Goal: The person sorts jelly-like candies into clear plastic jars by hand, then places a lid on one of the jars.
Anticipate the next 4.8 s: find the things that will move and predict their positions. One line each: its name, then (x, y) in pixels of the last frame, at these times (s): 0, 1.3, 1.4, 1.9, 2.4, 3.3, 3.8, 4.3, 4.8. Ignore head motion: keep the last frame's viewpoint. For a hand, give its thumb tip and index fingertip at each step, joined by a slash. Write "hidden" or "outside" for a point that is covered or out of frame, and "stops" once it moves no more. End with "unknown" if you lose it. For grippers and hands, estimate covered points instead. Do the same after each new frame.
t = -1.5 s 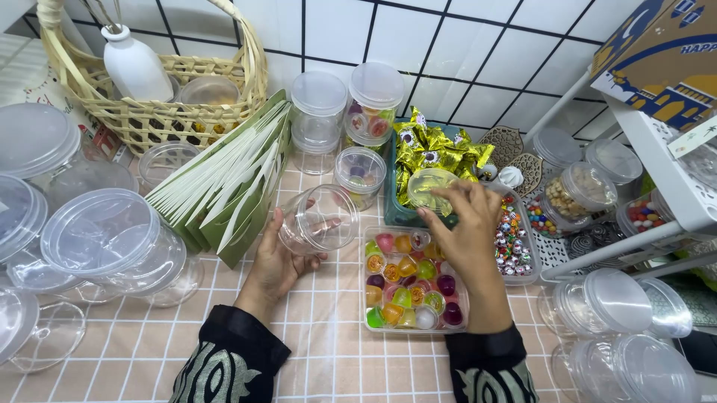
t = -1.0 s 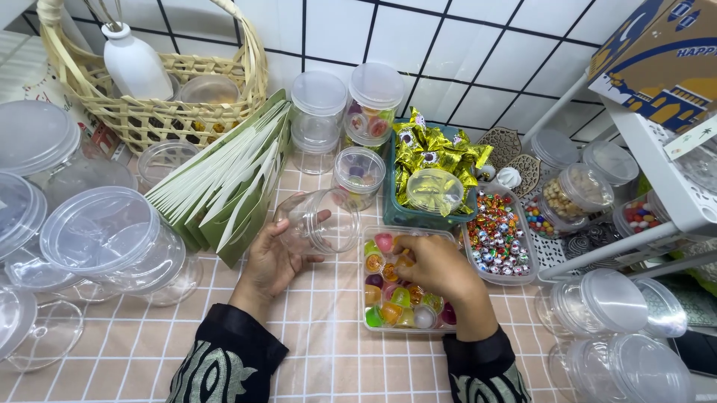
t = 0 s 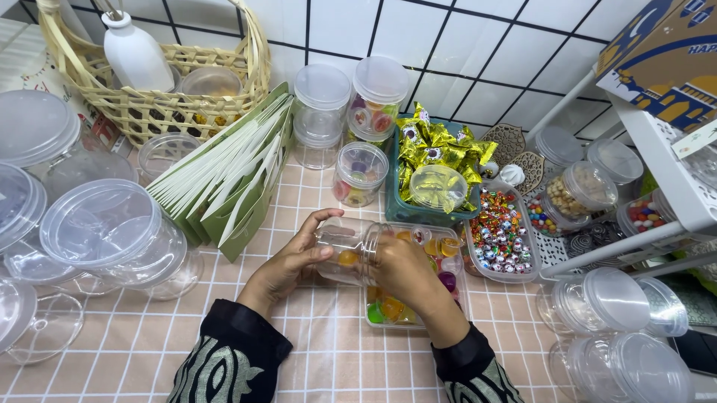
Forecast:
clear plastic stemmed jar: (345, 250) (329, 235) (330, 233) (342, 239) (339, 232) (345, 240) (342, 241) (336, 234) (338, 234)
orange jelly cup: (348, 257) (321, 244) (322, 243) (327, 248) (327, 239) (332, 248) (323, 251) (311, 241) (311, 239)
white jelly cup: hidden hidden hidden hidden (363, 247) (351, 249) (346, 250) (330, 240) (333, 238)
left hand: (331, 249)/(340, 213) (288, 211)/(327, 207) (289, 214)/(324, 203) (303, 223)/(333, 210) (300, 224)/(325, 199) (317, 244)/(328, 201) (309, 240)/(329, 206) (294, 214)/(333, 206) (297, 231)/(327, 206)
right hand: (354, 268)/(362, 257) (422, 241)/(409, 232) (423, 238)/(407, 231) (388, 251)/(378, 248) (378, 244)/(369, 224) (364, 249)/(367, 248) (394, 245)/(373, 239) (394, 256)/(384, 252) (398, 250)/(387, 240)

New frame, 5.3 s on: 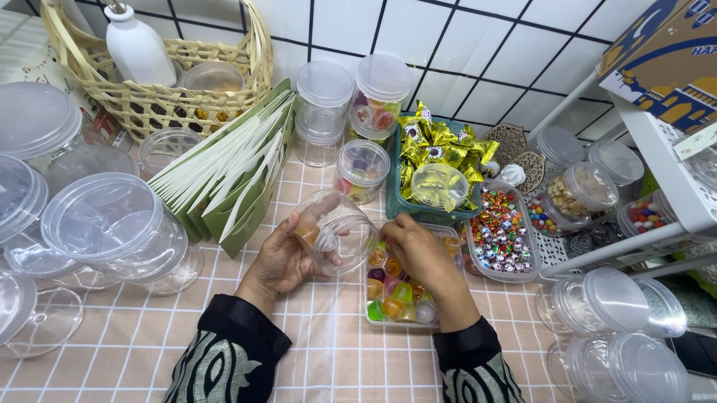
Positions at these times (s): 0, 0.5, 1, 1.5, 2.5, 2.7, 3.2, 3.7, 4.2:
clear plastic stemmed jar: (336, 233) (337, 230) (346, 244) (343, 236) (337, 224) (335, 229) (343, 233) (345, 236) (339, 235)
orange jelly cup: (306, 228) (305, 230) (320, 241) (314, 239) (308, 233) (303, 228) (313, 232) (316, 228) (309, 222)
white jelly cup: (326, 241) (329, 239) (337, 250) (334, 246) (329, 239) (320, 240) (329, 249) (325, 245) (321, 242)
green jelly cup: hidden (394, 211) (353, 241) (347, 232) (339, 224) (335, 231) (341, 240) (341, 250) (337, 243)
yellow jelly cup: hidden hidden hidden hidden hidden hidden (359, 246) (352, 235) (349, 228)
left hand: (295, 215)/(333, 202) (295, 205)/(340, 216) (315, 210)/(348, 227) (302, 210)/(338, 216) (297, 216)/(329, 200) (292, 210)/(332, 210) (303, 218)/(340, 213) (309, 212)/(347, 226) (302, 206)/(342, 224)
right hand: (391, 247)/(382, 240) (408, 222)/(407, 224) (361, 254)/(359, 258) (385, 254)/(360, 248) (443, 248)/(433, 242) (438, 248)/(432, 247) (371, 251)/(369, 252) (371, 243)/(360, 245) (398, 266)/(388, 255)

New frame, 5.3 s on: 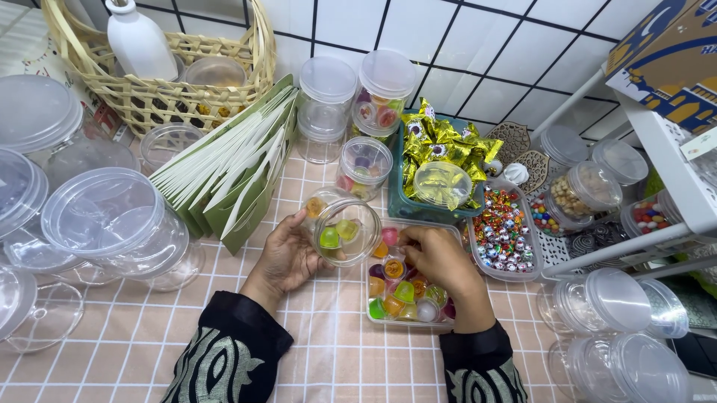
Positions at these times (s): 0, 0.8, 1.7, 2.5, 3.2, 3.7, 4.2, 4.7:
clear plastic stemmed jar: (342, 228) (331, 219) (351, 240) (354, 255) (356, 254) (357, 254) (353, 253) (352, 245)
orange jelly cup: (314, 207) (332, 213) (358, 242) (358, 250) (359, 257) (356, 264) (344, 253) (331, 241)
white jelly cup: hidden (314, 225) hidden hidden hidden hidden hidden (334, 259)
green jelly cup: (329, 237) (327, 238) (353, 264) (358, 272) (357, 272) (355, 272) (352, 271) (351, 263)
yellow jelly cup: (347, 229) (346, 231) (360, 254) hidden hidden hidden hidden (363, 248)
purple jelly cup: (378, 271) (380, 261) (372, 229) hidden hidden (360, 237) (360, 234) (355, 229)
left hand: (301, 208)/(339, 212) (296, 206)/(339, 217) (313, 249)/(343, 204) (317, 254)/(355, 215) (321, 247)/(357, 215) (319, 247)/(357, 215) (315, 251)/(353, 213) (309, 239)/(351, 206)
right hand: (407, 252)/(400, 251) (382, 270)/(378, 253) (376, 238)/(367, 230) (357, 255)/(358, 250) (363, 241)/(366, 248) (360, 256)/(361, 254) (347, 249)/(351, 253) (397, 243)/(378, 248)

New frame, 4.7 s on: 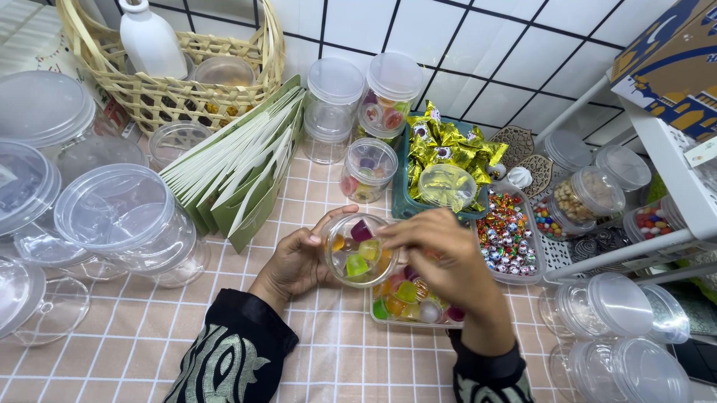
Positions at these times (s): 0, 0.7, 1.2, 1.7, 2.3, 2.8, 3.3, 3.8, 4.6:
clear plastic stemmed jar: (357, 247) (332, 232) (343, 239) (346, 236) (341, 232) (351, 234) (348, 234) (345, 237) (344, 239)
orange jelly cup: (337, 243) (326, 217) (336, 219) (331, 225) (324, 221) (333, 224) stops
white jelly cup: (339, 261) (317, 235) (325, 236) (327, 240) (324, 238) (330, 240) (327, 239) stops
green jelly cup: (356, 265) (327, 250) (334, 251) (346, 247) (343, 241) (341, 252) (339, 249) (333, 252) (333, 253)
yellow jelly cup: (369, 251) (347, 247) (355, 251) (362, 237) (357, 229) (358, 244) (355, 242) (351, 246) (351, 249)
purple jelly cup: (361, 232) (354, 228) (361, 233) (356, 219) (342, 215) (346, 230) stops
left hand: (315, 241)/(356, 208) (304, 206)/(343, 224) (314, 202)/(351, 221) (310, 220)/(337, 205) (308, 203)/(336, 205) (321, 204)/(347, 214) (321, 203)/(339, 211) stops
right hand: (404, 247)/(385, 251) (420, 267)/(413, 263) (389, 273)/(391, 267) (396, 266)/(396, 261) (400, 303)/(394, 277) (399, 280)/(395, 272) (420, 279)/(415, 275) (420, 315)/(420, 302) (400, 301)/(399, 280)

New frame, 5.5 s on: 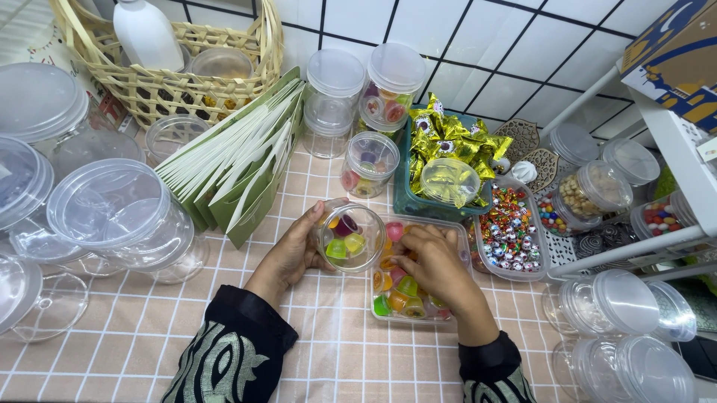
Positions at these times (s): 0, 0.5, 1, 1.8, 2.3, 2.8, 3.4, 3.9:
pink jelly cup: hidden hidden hidden (397, 228) hidden hidden (370, 206) (360, 221)
left hand: (323, 199)/(343, 208) (318, 197)/(342, 211) (319, 198)/(340, 210) (328, 200)/(339, 210) (331, 198)/(337, 205) (324, 197)/(344, 206) (321, 199)/(355, 227) (324, 201)/(352, 229)
right hand: (395, 263)/(399, 259) (408, 254)/(401, 250) (394, 280)/(398, 277) (392, 236)/(392, 216) (358, 249)/(344, 245) (368, 232)/(356, 230) (372, 214)/(362, 208) (369, 223)/(363, 223)

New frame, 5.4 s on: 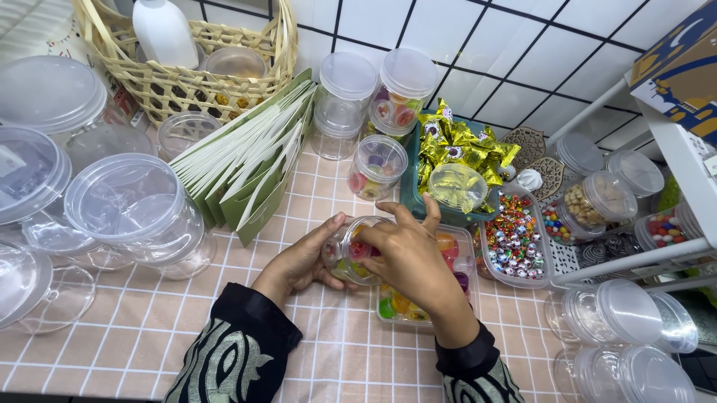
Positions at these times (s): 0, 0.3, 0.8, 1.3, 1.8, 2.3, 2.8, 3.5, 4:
clear plastic stemmed jar: (357, 250) (358, 249) (356, 248) (359, 245) (346, 236) (340, 227) (346, 237) (355, 242) (357, 245)
orange jelly cup: hidden hidden hidden (359, 229) (349, 217) (343, 210) (348, 215) (354, 223) (360, 226)
green jelly cup: hidden hidden hidden (349, 262) (332, 253) (328, 246) (331, 250) (341, 255) (345, 260)
yellow jelly cup: (361, 269) (363, 266) (363, 265) (365, 262) (353, 252) (349, 243) (352, 248) (356, 254) (363, 260)
purple jelly cup: hidden hidden hidden (371, 242) (361, 233) (355, 223) (360, 230) (364, 236) (372, 242)
pink jelly cup: (360, 250) (355, 247) (349, 239) (343, 233) (330, 220) (323, 212) (330, 218) (338, 226) hidden
orange jelly cup: hidden hidden hidden hidden hidden hidden hidden (407, 235) (355, 242)
left hand: (345, 214)/(360, 228) (344, 215)/(361, 231) (341, 215)/(363, 224) (336, 207)/(364, 231) (320, 198)/(348, 219) (311, 191)/(345, 215) (318, 196)/(347, 217) (332, 201)/(351, 221) (339, 206)/(357, 224)
right hand: (364, 264)/(359, 245) (360, 250)/(359, 242) (358, 242)/(351, 240) (413, 230)/(388, 236) (407, 260)/(403, 256) (396, 269)/(391, 268) (396, 265)/(395, 261) (419, 236)/(413, 226) (376, 239)/(369, 240)

